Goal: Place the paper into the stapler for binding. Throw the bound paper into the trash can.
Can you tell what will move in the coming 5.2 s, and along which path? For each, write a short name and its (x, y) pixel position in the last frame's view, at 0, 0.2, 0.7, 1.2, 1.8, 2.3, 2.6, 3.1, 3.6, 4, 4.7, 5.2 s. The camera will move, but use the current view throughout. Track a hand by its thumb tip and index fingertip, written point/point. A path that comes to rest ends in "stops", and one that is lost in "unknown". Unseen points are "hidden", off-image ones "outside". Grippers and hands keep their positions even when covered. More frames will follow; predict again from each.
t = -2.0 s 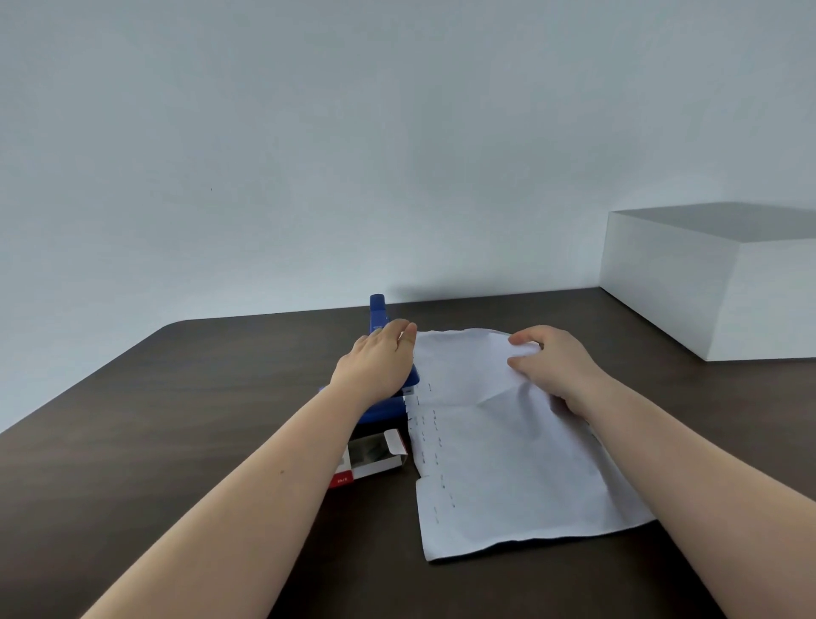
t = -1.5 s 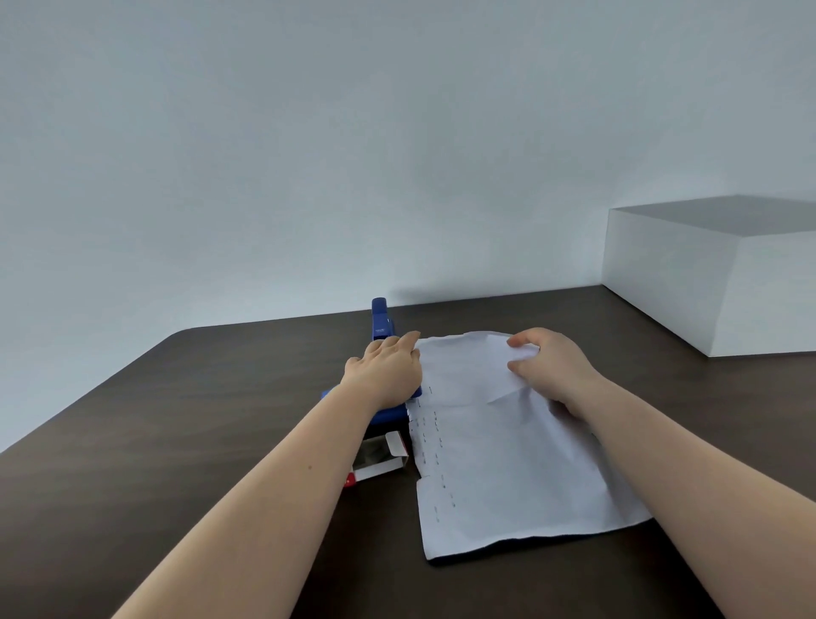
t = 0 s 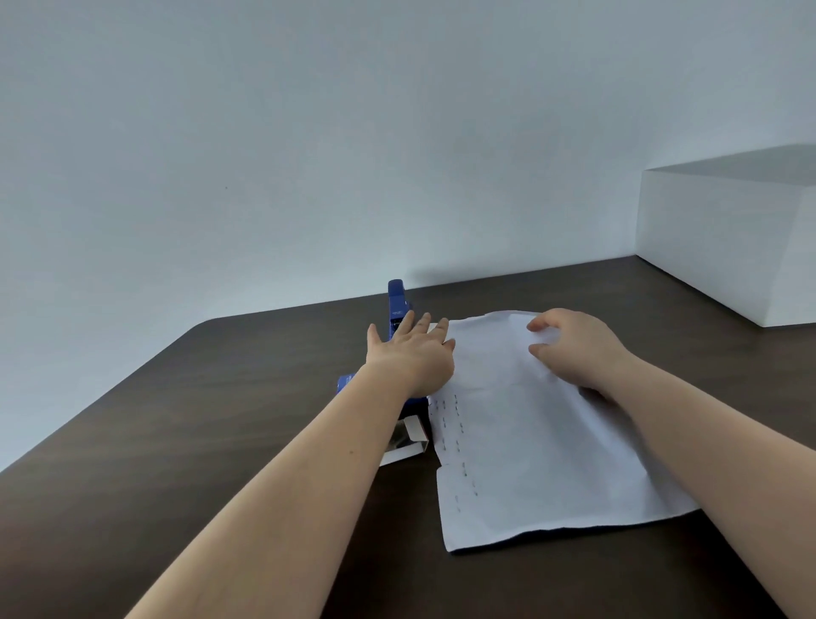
white stapled paper sheets: (529, 428) (529, 427) (528, 421) (541, 403) (556, 340) (560, 323) (585, 342) (585, 340) hidden (695, 319) (683, 377) (755, 442)
left hand: (445, 339)/(443, 314) (449, 315)/(446, 311) (450, 326)/(438, 357) (438, 346)/(440, 342) (439, 285)/(455, 297) (440, 271)/(443, 281) (454, 229)/(464, 248) (535, 164)/(542, 192) (725, 151)/(706, 243) (355, 200)/(403, 207) (474, 283)/(491, 290) (503, 335)/(516, 334)
right hand: (536, 340)/(529, 321) (540, 339)/(531, 320) (547, 340)/(536, 319) (562, 328)/(551, 306) (587, 255)/(579, 226) (612, 248)/(623, 197) (512, 258)/(489, 233) (545, 277)/(490, 218) (728, 207)/(644, 240) outside/(747, 194) (809, 264)/(734, 259) outside/(763, 275)

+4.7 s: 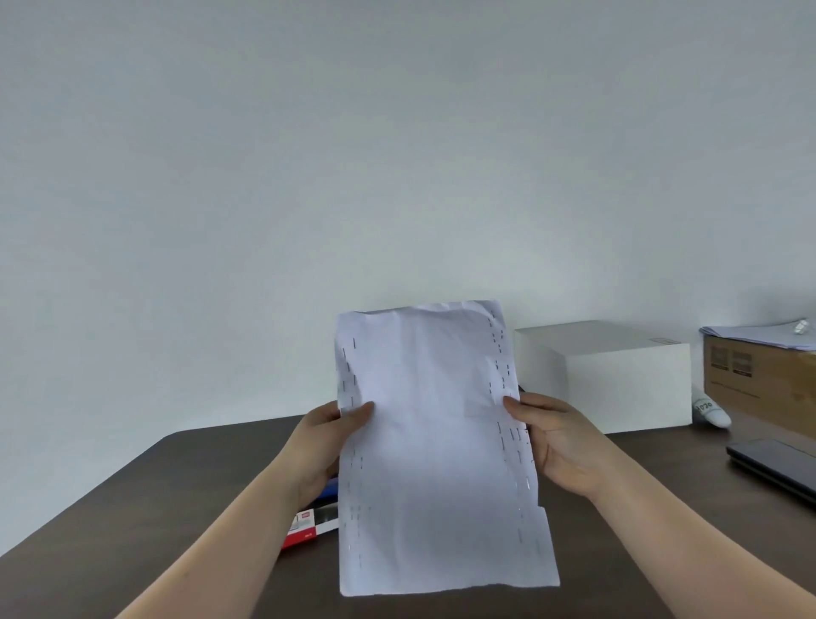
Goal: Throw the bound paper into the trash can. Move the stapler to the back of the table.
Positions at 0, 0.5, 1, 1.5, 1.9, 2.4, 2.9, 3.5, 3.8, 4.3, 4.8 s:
white stapled paper sheets: (436, 447) (445, 465) (557, 569) outside outside outside outside outside outside hidden hidden
blue stapler: (329, 490) (329, 490) (329, 490) (329, 490) (329, 490) (329, 490) (329, 490) (329, 490) (329, 490) (329, 490) (349, 472)
left hand: (374, 409)/(385, 412) (380, 432)/(391, 433) (450, 510)/(471, 503) outside outside outside outside outside (703, 583)/(707, 591) (370, 472)/(379, 460) (331, 453)/(345, 439)
right hand: (501, 405)/(483, 401) (507, 407)/(488, 408) (635, 497)/(611, 485) outside outside outside outside outside outside (452, 497)/(457, 509) (417, 453)/(415, 456)

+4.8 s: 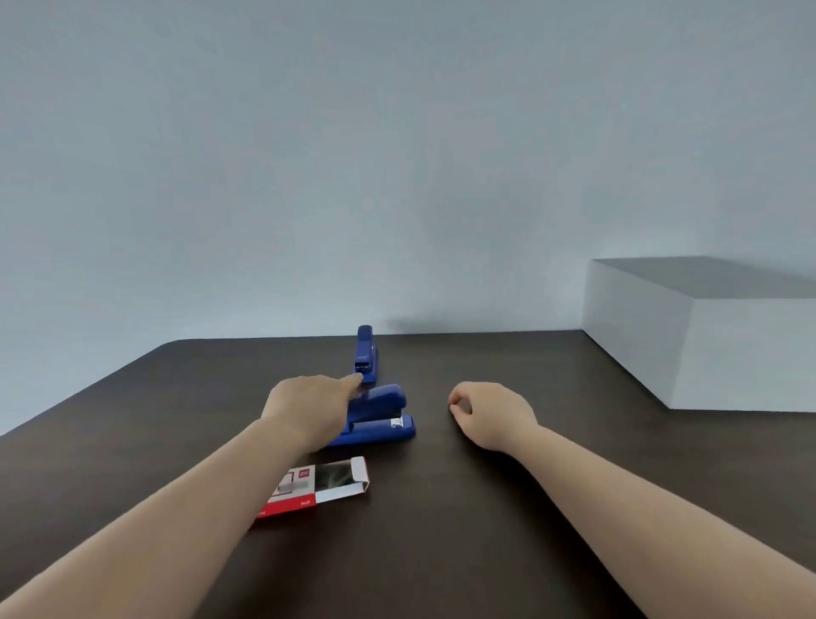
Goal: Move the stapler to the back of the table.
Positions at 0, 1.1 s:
blue stapler: (365, 417) (393, 363)
left hand: (342, 392)/(362, 376) (389, 349)/(391, 337)
right hand: (455, 403)/(450, 405) (460, 377)/(453, 381)

